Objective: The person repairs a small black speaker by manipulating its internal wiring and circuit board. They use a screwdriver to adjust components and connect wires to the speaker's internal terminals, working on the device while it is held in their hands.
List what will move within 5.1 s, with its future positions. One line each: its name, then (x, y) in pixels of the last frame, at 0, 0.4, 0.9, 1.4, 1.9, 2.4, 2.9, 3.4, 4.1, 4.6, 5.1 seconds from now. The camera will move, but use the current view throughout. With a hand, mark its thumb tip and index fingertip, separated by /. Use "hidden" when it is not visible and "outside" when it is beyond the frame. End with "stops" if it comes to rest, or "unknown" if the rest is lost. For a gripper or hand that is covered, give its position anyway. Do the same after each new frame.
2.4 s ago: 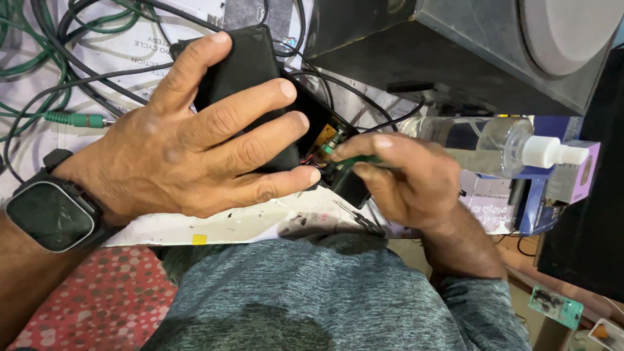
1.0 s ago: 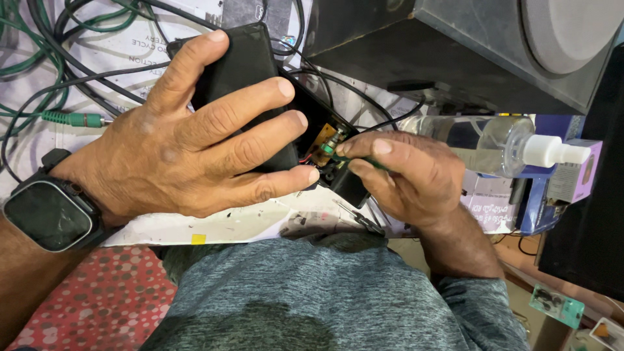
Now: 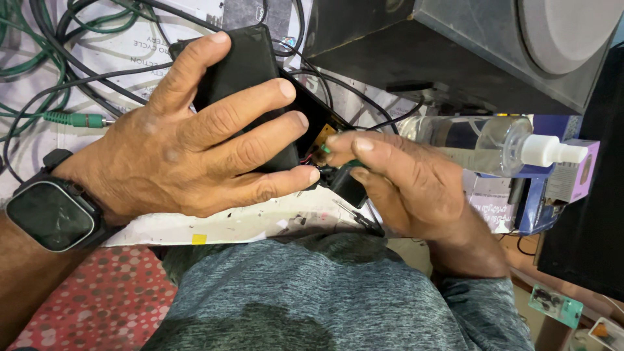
right hand: (354, 166)/(359, 137) (354, 175)/(356, 160) (335, 191)/(343, 157) (338, 175)/(345, 150) (356, 162)/(365, 141) (357, 165)/(367, 145) (360, 165)/(370, 143) (346, 175)/(360, 135) (347, 176)/(344, 158) (344, 176)/(352, 151) (344, 175)/(351, 158)

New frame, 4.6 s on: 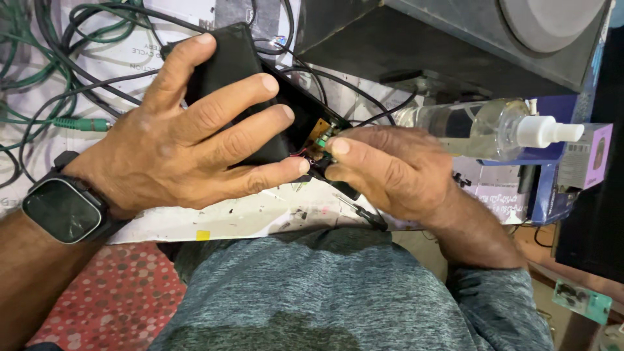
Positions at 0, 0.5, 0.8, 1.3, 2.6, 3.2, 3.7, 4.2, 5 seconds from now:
black speaker front panel: (235, 94) (235, 93) (235, 94) (237, 91) (220, 88) (255, 142) (243, 152) (259, 150) (317, 95)
green screwdriver: hidden hidden hidden (338, 158) (423, 188) (507, 211) (487, 218) (462, 212) (433, 176)
left hand: (266, 161)/(305, 161) (265, 157)/(306, 160) (267, 158)/(308, 161) (266, 164)/(304, 163) (251, 148)/(291, 152) (275, 148)/(330, 146) (257, 146)/(320, 140) (247, 139)/(326, 117) (306, 117)/(366, 106)
right hand: (332, 169)/(334, 143) (332, 168)/(334, 150) (333, 175)/(331, 156) (346, 155)/(347, 138) (404, 186)/(408, 170) (479, 202)/(488, 191) (465, 211)/(469, 197) (460, 213)/(457, 192) (393, 159)/(405, 149)

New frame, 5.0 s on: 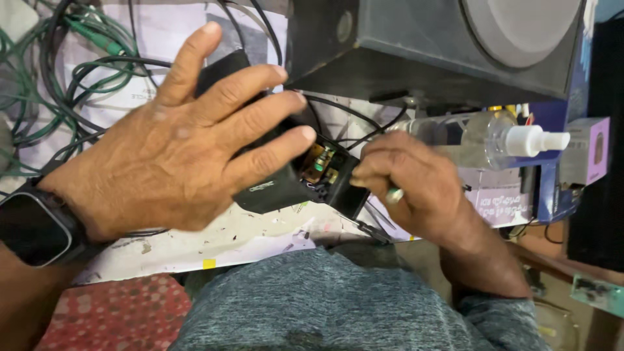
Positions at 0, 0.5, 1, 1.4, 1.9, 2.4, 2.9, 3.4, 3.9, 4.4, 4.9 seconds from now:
black speaker front panel: (252, 132) (241, 140) (234, 138) (243, 138) (219, 121) (219, 121) (219, 121) (219, 121) (219, 121) (244, 172) (223, 128)
black speaker housing with circuit board: (317, 161) (303, 160) (302, 172) (294, 148) (294, 148) (294, 148) (294, 148) (294, 148) (294, 148) (294, 148) (283, 154)
green screwdriver: (394, 193) (345, 176) (349, 175) (352, 173) (405, 197) (394, 189) (348, 174) (366, 203) stops
left hand: (255, 151)/(308, 134) (246, 165)/(286, 161) (246, 158)/(298, 155) (248, 166)/(296, 151) (321, 214)/(330, 192) (343, 204)/(346, 188) (296, 174)/(303, 170) (315, 193)/(331, 174) (313, 177)/(319, 160) (287, 155)/(282, 110) (245, 227)/(228, 178)
right hand: (357, 179)/(363, 169) (342, 159)/(319, 151) (325, 164)/(331, 157) (345, 145)/(332, 138) (359, 207)/(356, 201) (343, 195)/(343, 188) (352, 190)/(356, 173) (328, 189)/(329, 173) (327, 165)/(328, 156) (323, 150)/(315, 140) (311, 164)/(304, 155)

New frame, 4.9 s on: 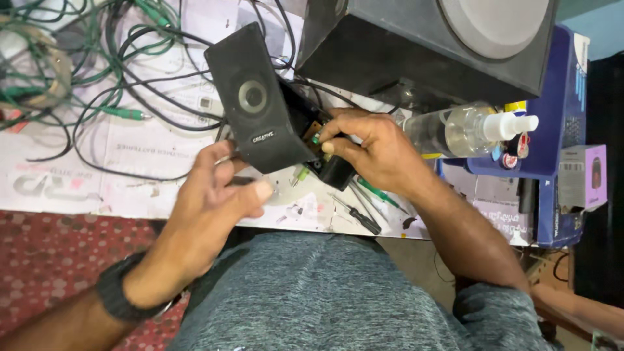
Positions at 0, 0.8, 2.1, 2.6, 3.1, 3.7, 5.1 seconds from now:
black speaker front panel: (253, 98) (263, 99) (266, 96) (271, 97) (269, 96) stops
black speaker housing with circuit board: (305, 127) (311, 138) (322, 150) (326, 155) (326, 164) (330, 165) (329, 169)
left hand: (260, 191)/(249, 148) (299, 175)/(279, 120) (309, 174)/(273, 128) (313, 175)/(278, 128) (316, 173)/(279, 126) (315, 174)/(280, 128) (314, 170)/(290, 135)
right hand: (327, 148)/(322, 139) (329, 157)/(329, 145) (336, 137)/(329, 131) (338, 131)/(330, 126) (327, 129)/(331, 126) (320, 128)/(329, 126) (321, 127)/(319, 123)

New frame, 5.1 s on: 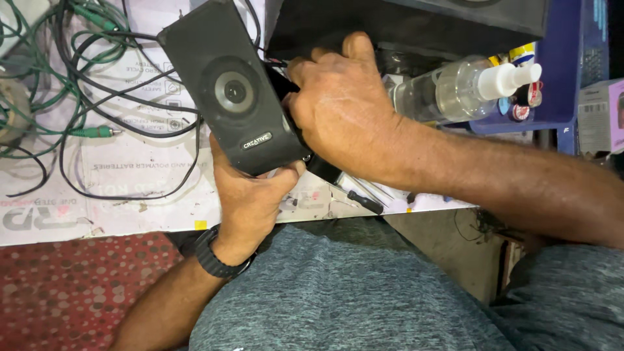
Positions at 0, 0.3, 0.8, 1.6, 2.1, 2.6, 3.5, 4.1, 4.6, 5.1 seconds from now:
black speaker housing with circuit board: (310, 158) (311, 158) (308, 157) (311, 157) (307, 126) (308, 127) (301, 133) (311, 159) (306, 127) (306, 123)
right hand: (301, 113)/(299, 108) (297, 113)/(298, 107) (302, 113)/(305, 107) (299, 118)/(300, 111) (337, 116)/(338, 107) (327, 110)/(315, 109) (312, 120)/(306, 111) (304, 118)/(312, 107) (320, 110)/(326, 92) (336, 122)/(338, 108)

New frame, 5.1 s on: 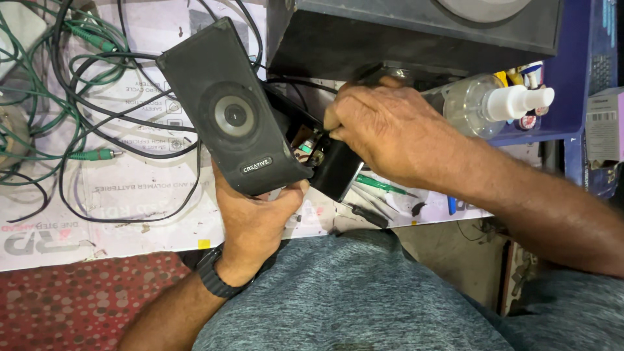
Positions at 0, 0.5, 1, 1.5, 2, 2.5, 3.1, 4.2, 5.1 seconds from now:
black speaker housing with circuit board: (306, 141) (305, 148) (308, 152) (314, 172) (313, 174) (312, 175) (317, 179) (308, 158) (308, 164)
left hand: (300, 184)/(276, 151) (302, 181)/(269, 144) stops
right hand: (336, 139)/(338, 126) (321, 136)/(309, 133) (314, 133)/(309, 127) (306, 138)/(314, 129) (297, 132)/(303, 124) (293, 128)/(298, 122) (297, 128)/(297, 118) (306, 134)/(309, 129) (308, 143)/(310, 135)

